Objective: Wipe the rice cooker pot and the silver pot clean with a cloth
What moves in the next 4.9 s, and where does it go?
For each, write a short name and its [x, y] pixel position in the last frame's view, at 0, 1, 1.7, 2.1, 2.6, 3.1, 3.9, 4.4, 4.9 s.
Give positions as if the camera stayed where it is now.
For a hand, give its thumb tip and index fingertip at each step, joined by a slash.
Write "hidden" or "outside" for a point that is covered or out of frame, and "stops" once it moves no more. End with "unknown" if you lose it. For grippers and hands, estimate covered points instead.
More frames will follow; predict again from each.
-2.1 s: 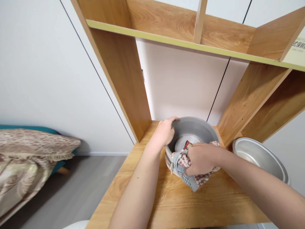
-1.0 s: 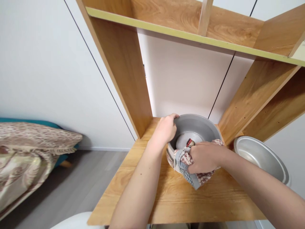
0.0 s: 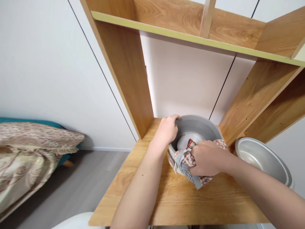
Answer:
patterned cloth: [191, 169] [192, 170] [191, 169] [194, 171] [194, 171] [193, 170] [187, 173] [183, 168] [183, 167]
right hand: [192, 170]/[196, 165] [191, 173]/[197, 170] [190, 171]/[195, 166] [192, 177]/[200, 170] [193, 174]/[199, 168] [191, 172]/[197, 168] [182, 176]/[193, 171] [180, 168]/[185, 169] unknown

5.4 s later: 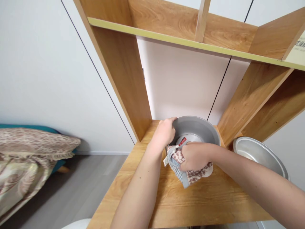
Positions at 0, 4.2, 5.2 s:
left hand: [169, 127]/[176, 117] [173, 128]/[182, 119] [173, 127]/[182, 120]
right hand: [181, 170]/[188, 168] [171, 165]/[175, 164] [173, 170]/[185, 170]

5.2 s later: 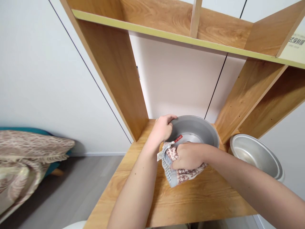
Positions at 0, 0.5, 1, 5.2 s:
right hand: [169, 169]/[182, 168] [167, 162]/[173, 162] unknown

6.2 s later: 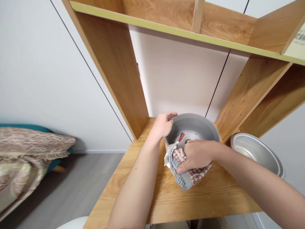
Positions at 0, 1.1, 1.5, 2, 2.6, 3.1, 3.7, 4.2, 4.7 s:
patterned cloth: hidden [186, 170] [182, 171] [177, 167] [172, 162] [174, 164] [178, 167] [181, 168] [182, 168]

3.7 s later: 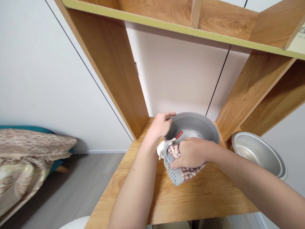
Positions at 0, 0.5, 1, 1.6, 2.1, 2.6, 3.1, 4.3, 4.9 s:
patterned cloth: [178, 167] [181, 169] [182, 169] [175, 163] [173, 162] [180, 167] [182, 166] [186, 168] [179, 165]
right hand: [168, 169]/[181, 164] [170, 169]/[187, 166] [171, 168]/[185, 165] [166, 156]/[174, 156] [164, 157]/[173, 156] [171, 168]/[183, 163] [172, 169]/[187, 163] [175, 169]/[190, 163] [170, 163]/[180, 161]

